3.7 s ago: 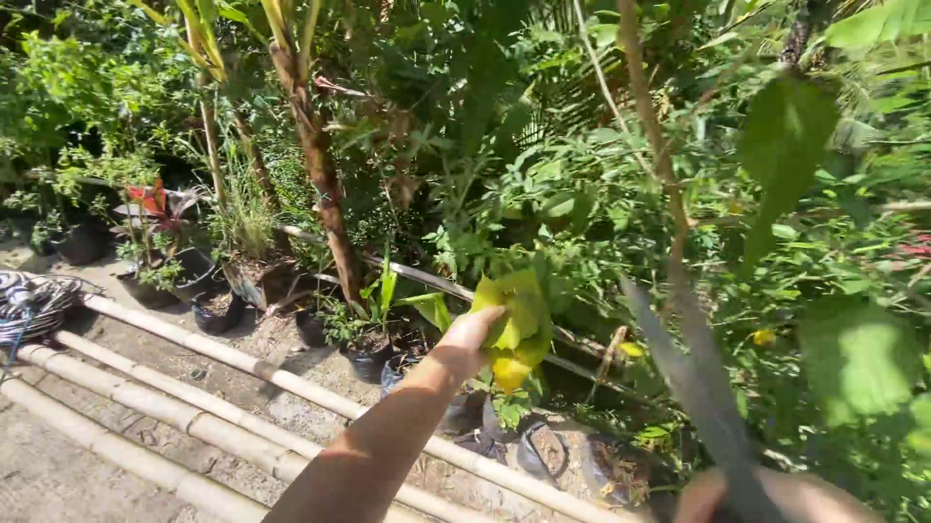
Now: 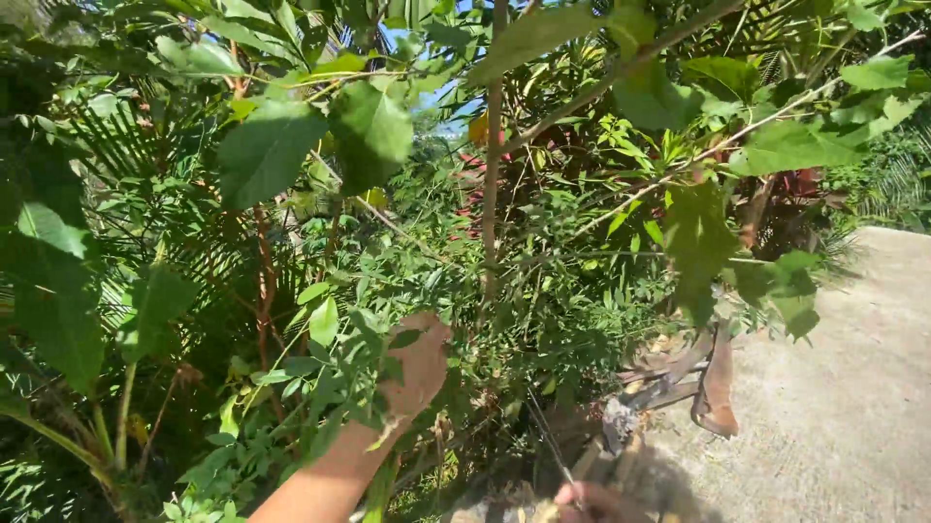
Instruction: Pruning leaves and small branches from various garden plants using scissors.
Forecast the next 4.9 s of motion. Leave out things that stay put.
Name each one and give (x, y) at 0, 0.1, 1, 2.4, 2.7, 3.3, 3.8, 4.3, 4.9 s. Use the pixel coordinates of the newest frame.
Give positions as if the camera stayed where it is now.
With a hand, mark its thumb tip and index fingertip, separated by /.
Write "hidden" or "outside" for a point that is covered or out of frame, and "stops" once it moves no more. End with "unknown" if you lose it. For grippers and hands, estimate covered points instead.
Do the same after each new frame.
black-handled scissors: hidden (548, 465) (451, 458) (322, 436) (296, 418) (281, 410) (277, 413) (284, 416) (261, 389)
long thin branch with sparse leaves: hidden hidden hidden (79, 414) (21, 447) outside outside outside outside
left hand: (450, 369)/(459, 352) (421, 370)/(435, 346) (392, 421)/(346, 368) (189, 396)/(211, 397) (150, 413)/(182, 414) (113, 442)/(143, 441) (115, 442)/(147, 439) (103, 449)/(131, 446) (100, 489)/(131, 483)

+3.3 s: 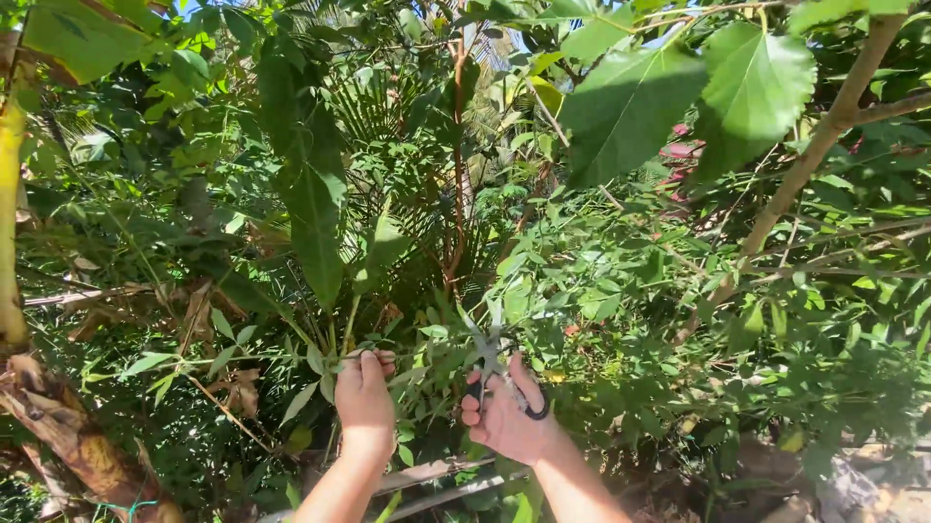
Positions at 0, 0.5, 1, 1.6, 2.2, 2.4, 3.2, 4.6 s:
black-handled scissors: (490, 360) (486, 361) (490, 365) (474, 336) (526, 385) (570, 403) (582, 398) (646, 312)
long thin branch with sparse leaves: (298, 357) (299, 362) (294, 370) (279, 410) (275, 382) (251, 366) hidden hidden
left hand: (368, 352)/(385, 357) (369, 353)/(387, 356) (362, 356)/(377, 358) (359, 386)/(375, 387) (341, 361)/(355, 369) (326, 351)/(337, 363) (422, 269)/(428, 266) (653, 255)/(654, 257)
right hand: (521, 354)/(476, 381) (509, 354)/(475, 383) (496, 374)/(482, 399) (492, 333)/(464, 364) (538, 375)/(518, 406) (571, 401)/(561, 426) (578, 408)/(582, 421) (617, 305)/(664, 329)

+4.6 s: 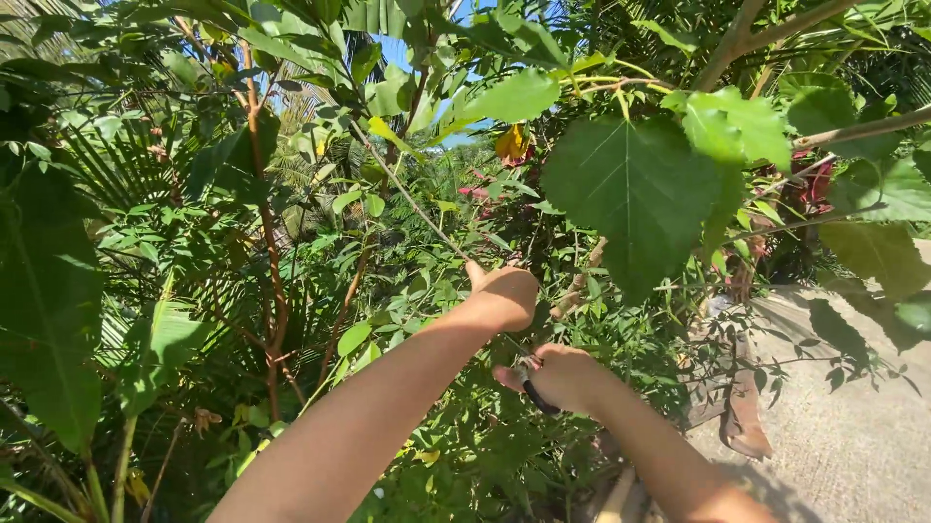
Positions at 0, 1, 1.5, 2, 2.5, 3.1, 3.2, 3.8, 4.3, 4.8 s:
black-handled scissors: (524, 375) (534, 395) (393, 506) (397, 434) (405, 414) (384, 396) (387, 391) (392, 390) (378, 380) (384, 384)
sprig with a leafy tuft: (521, 256) (494, 259) (257, 309) hidden hidden hidden hidden hidden hidden hidden
green branch with many narrow leaves: hidden hidden hidden hidden (439, 326) (425, 303) (426, 301) (426, 300) (412, 300) (409, 295)
left hand: (516, 310)/(517, 311) (492, 280)/(487, 284) (103, 462)/(112, 461) (207, 404)/(206, 407) (430, 356)/(428, 357) (412, 349)/(411, 341) (411, 347)/(414, 342) (415, 342)/(415, 339) (398, 338)/(400, 334) (398, 336)/(399, 336)
right hand: (495, 375)/(542, 388) (503, 418)/(547, 405) outside (363, 447)/(411, 465) (381, 426)/(438, 431) (355, 405)/(412, 410) (359, 406)/(413, 405) (367, 416)/(417, 401) (356, 403)/(404, 389) (370, 412)/(406, 391)

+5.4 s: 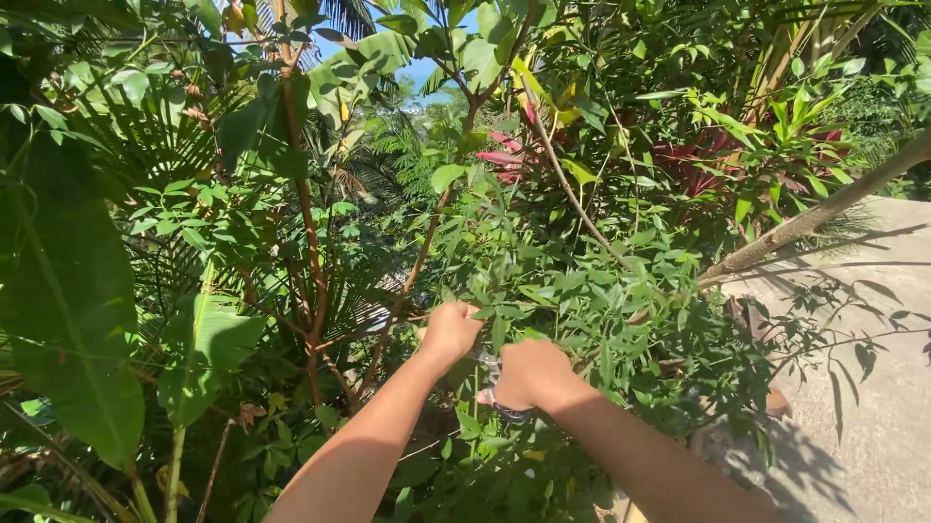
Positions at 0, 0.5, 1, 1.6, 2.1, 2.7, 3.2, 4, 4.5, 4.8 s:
black-handled scissors: (492, 375) (488, 381) (454, 466) (428, 500) (440, 519) (512, 504) outside outside outside outside
green branch with many narrow leaves: (492, 276) (459, 258) (326, 340) (226, 337) hidden hidden hidden hidden hidden hidden
left hand: (481, 319)/(478, 322) (445, 305)/(440, 317) (269, 436)/(275, 432) (206, 407)/(211, 396) (189, 514)/(178, 510) (377, 369)/(392, 362) (632, 459)/(633, 474) (630, 402)/(636, 403) (614, 480)/(628, 487) outside
right hand: (477, 403)/(515, 375) (493, 422)/(512, 368) outside/(478, 453) outside/(455, 489) outside/(465, 513) outside/(542, 519) outside outside outside outside

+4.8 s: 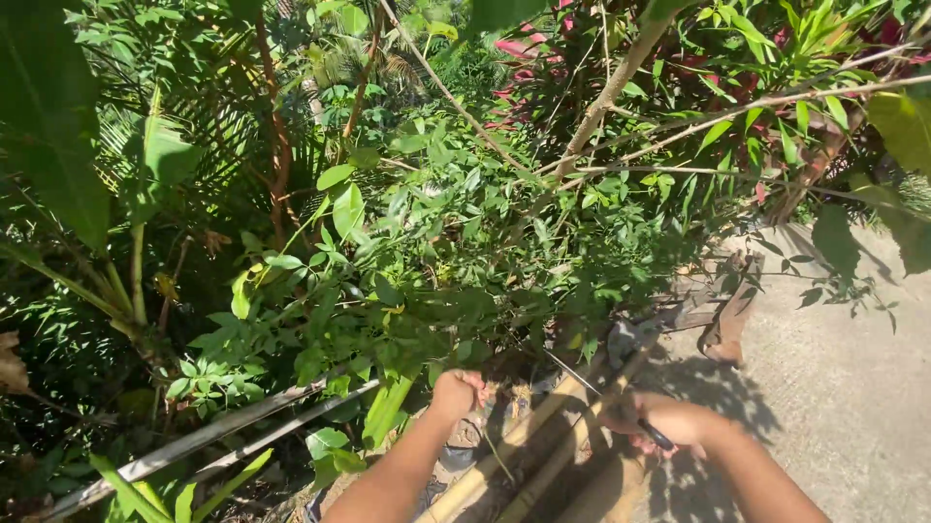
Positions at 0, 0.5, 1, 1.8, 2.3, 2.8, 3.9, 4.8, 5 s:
black-handled scissors: (618, 407) (454, 372) (423, 371) (425, 383) (429, 380) (415, 396) (397, 402) (383, 383) (388, 392)
thin green shoot with a few leaves: (487, 433) (425, 414) (406, 417) (413, 431) (398, 435) (386, 439) (371, 424) (360, 395) (316, 365)
left hand: (472, 381)/(480, 380) (427, 441)/(435, 444) (401, 448)/(407, 447) (408, 473)/(415, 471) (377, 469)/(387, 463) (388, 443)/(382, 439) (371, 404)/(378, 413) (356, 374)/(362, 380) (320, 354)/(327, 361)
right hand: (607, 418)/(611, 425) (441, 381)/(472, 394) (402, 381)/(438, 387) (415, 398)/(436, 402) (418, 399)/(433, 405) (408, 418)/(426, 416) (389, 424)/(402, 422) (365, 398)/(384, 401) (368, 407)/(387, 407)

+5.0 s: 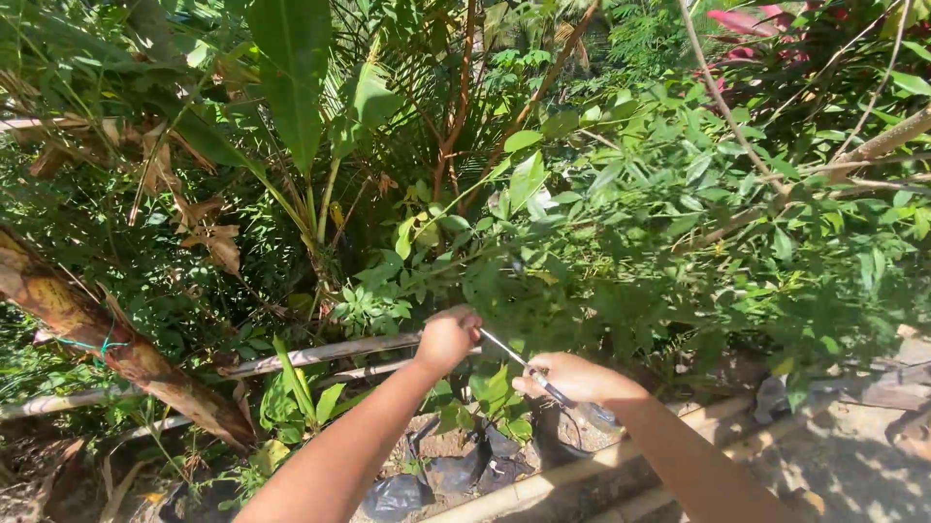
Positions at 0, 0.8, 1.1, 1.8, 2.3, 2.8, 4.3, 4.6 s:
black-handled scissors: (535, 375) (531, 381) (527, 390) (629, 435) (828, 468) outside (661, 392) (651, 407)
thin green shoot with a few leaves: (468, 327) (249, 176) (327, 157) hidden hidden hidden hidden hidden
slender stem with small yellow-green leaves: hidden hidden hidden hidden hidden (736, 378) (618, 459) (616, 484)
left hand: (474, 318)/(479, 326) (359, 269)/(383, 248) (318, 202)/(341, 186) (418, 331)/(419, 327) (697, 383)/(700, 393) (724, 339)/(732, 342) (605, 463)/(611, 417) (609, 443)/(603, 422)
right hand: (514, 384)/(530, 390) (515, 398)/(528, 382) (525, 397)/(521, 387) (613, 463)/(624, 448) (801, 488)/(818, 493) outside (640, 406)/(638, 401) (639, 424)/(634, 415)

